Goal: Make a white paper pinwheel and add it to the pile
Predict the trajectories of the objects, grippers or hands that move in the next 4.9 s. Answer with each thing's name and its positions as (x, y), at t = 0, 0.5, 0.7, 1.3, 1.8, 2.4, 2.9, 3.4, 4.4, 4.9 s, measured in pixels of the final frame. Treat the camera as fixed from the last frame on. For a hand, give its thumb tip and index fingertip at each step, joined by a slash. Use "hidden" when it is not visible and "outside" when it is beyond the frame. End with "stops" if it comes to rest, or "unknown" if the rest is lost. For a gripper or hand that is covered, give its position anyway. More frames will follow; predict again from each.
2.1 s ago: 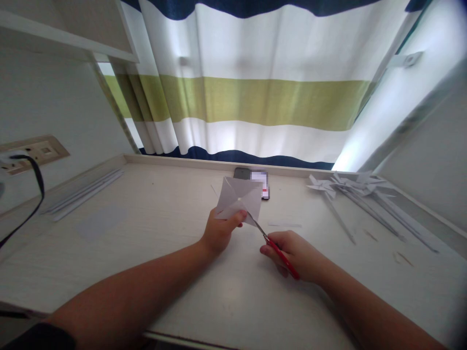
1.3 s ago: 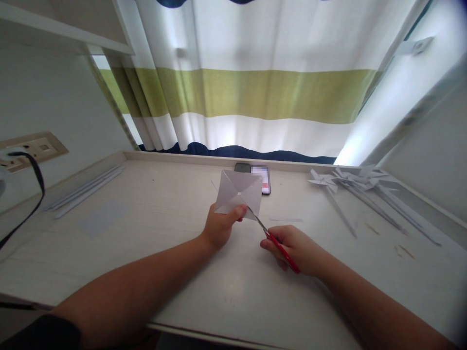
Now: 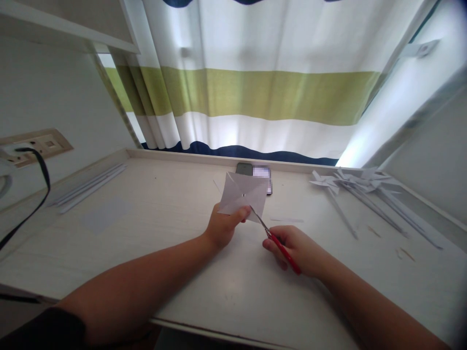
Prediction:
white paper square: (243, 195) (243, 195) (243, 195) (238, 191) (244, 194) (256, 205) (264, 209) (265, 214) (268, 221) (269, 224)
red-handled scissors: (274, 239) (274, 239) (274, 239) (283, 228) (306, 228) (320, 232) stops
left hand: (247, 209)/(247, 212) (248, 208)/(247, 210) (248, 208)/(247, 209) (243, 202)/(243, 200) (248, 207)/(247, 208) (261, 220)/(258, 216) (267, 227)/(264, 225) (262, 221)/(265, 213) (270, 238)/(271, 222) (270, 248)/(272, 222)
right hand: (262, 245)/(275, 255) (260, 243)/(275, 255) (260, 243)/(275, 255) (271, 235)/(283, 240) (308, 232)/(308, 233) (271, 238)/(264, 229) (270, 237)/(264, 231) (271, 230)/(271, 231) (274, 227)/(274, 228) (275, 223)/(276, 227)

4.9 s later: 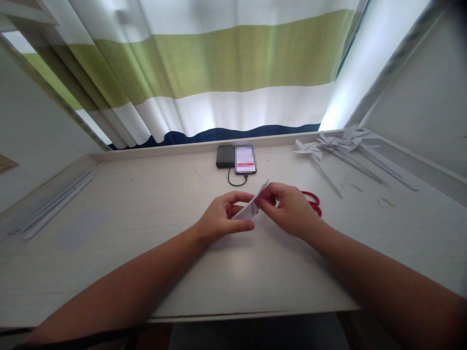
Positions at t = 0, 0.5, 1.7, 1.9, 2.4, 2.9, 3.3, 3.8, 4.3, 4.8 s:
white paper square: (252, 203) (251, 199) (244, 201) (245, 201) (243, 203) (238, 190) (240, 192) stops
left hand: (255, 227)/(256, 201) (252, 212)/(256, 203) (252, 210)/(252, 205) (253, 210)/(252, 205) (249, 204)/(249, 204) (237, 193)/(239, 192) (240, 195)/(241, 194) (240, 197)/(244, 200) (242, 199)/(243, 203) (241, 196)/(243, 195)
right hand: (259, 201)/(261, 204) (257, 204)/(260, 209) (255, 207)/(259, 210) (255, 206)/(259, 210) (253, 207)/(259, 211) (244, 209)/(245, 219) (245, 208)/(249, 212) (247, 208)/(255, 218) (248, 208)/(255, 219) (248, 210)/(250, 213)

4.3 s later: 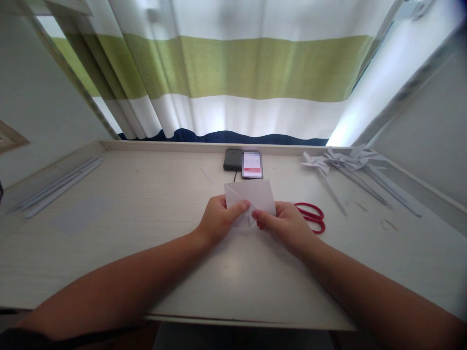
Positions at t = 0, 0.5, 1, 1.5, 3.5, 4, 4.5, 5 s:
white paper square: (249, 201) (249, 198) (249, 200) (248, 198) (240, 192) (237, 191) (233, 186) (230, 187)
left hand: (249, 203)/(249, 207) (248, 200)/(249, 199) (249, 201)/(250, 201) (247, 199)/(248, 199) (240, 191)/(242, 196) (240, 190)/(241, 192) (236, 190)/(234, 184) (232, 188)/(230, 181)

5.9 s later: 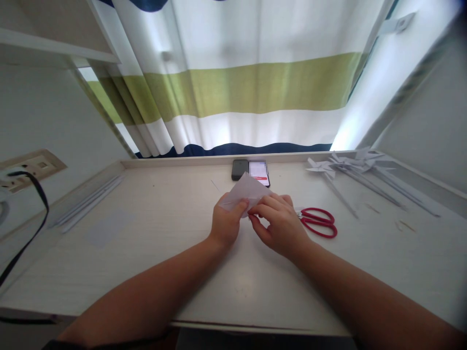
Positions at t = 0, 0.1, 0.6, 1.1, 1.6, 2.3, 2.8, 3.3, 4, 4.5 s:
left hand: (247, 201)/(245, 197) (248, 201)/(246, 197) (253, 204)/(251, 199) stops
right hand: (254, 216)/(251, 218) (255, 214)/(253, 215) (261, 207)/(259, 209) (263, 205)/(264, 205) (268, 195)/(267, 199) (259, 208)/(259, 216) (255, 210)/(257, 221) (254, 210)/(252, 218) (251, 215)/(256, 226) (253, 213)/(257, 223)

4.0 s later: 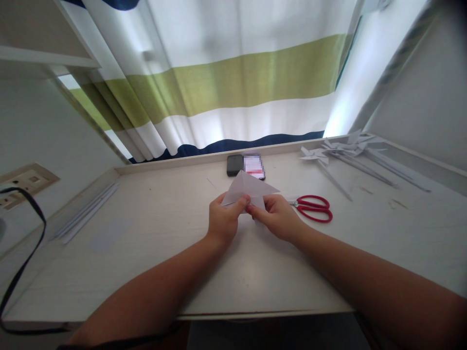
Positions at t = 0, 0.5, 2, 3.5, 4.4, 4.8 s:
white paper square: (248, 191) (248, 190) (258, 192) (264, 189) (262, 190) (260, 200)
left hand: (248, 198)/(244, 196) (248, 198)/(244, 193) (257, 206)/(251, 205) (257, 204)/(255, 211) (237, 196)/(241, 190) (238, 200)/(248, 197)
right hand: (247, 209)/(253, 219) (248, 207)/(254, 216) (257, 200)/(253, 199) (264, 191)/(261, 190) (261, 193)/(258, 189) (259, 204)/(258, 205)

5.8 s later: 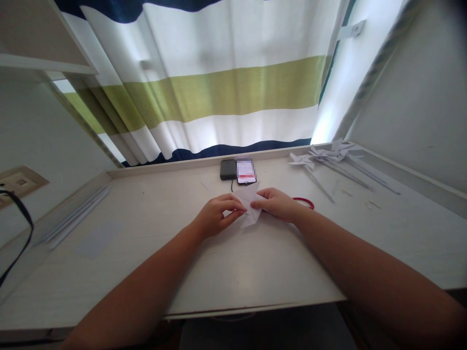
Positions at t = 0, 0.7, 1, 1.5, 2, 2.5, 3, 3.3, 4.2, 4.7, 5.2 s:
left hand: (243, 213)/(248, 213) (241, 210)/(245, 208) (239, 210)/(245, 207) (240, 210)/(245, 207) (240, 210)/(245, 206) (241, 210)/(245, 206) (241, 209)/(242, 202) (235, 198)/(228, 196) (244, 208)/(241, 212) (241, 201)/(240, 207) (244, 206)/(239, 215)
right hand: (252, 206)/(250, 207) (250, 207)/(250, 212) (249, 207)/(251, 212) (249, 203)/(250, 211) (249, 197)/(250, 208) (248, 206)/(253, 212) (247, 206)/(254, 213) (248, 204)/(250, 209) (249, 202)/(246, 204) stops

